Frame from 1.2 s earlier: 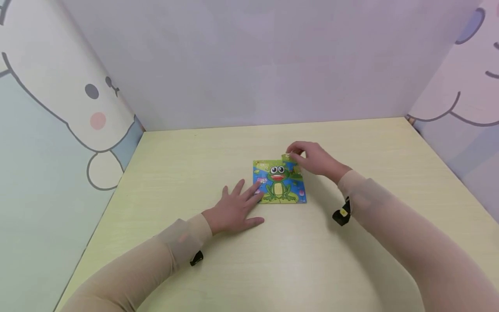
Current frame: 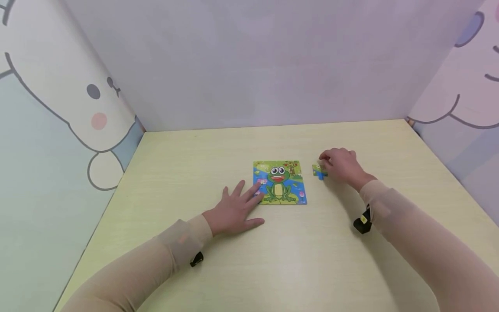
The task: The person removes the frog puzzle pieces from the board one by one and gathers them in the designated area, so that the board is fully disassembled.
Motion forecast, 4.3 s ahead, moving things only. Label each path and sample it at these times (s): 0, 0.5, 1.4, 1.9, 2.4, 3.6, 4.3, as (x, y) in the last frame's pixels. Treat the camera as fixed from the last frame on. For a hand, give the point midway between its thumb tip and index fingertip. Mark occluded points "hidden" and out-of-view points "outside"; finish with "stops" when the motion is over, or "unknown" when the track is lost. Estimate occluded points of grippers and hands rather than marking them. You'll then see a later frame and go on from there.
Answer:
right hand: (324, 161) (291, 166) (269, 172) (269, 171) (276, 167) stops

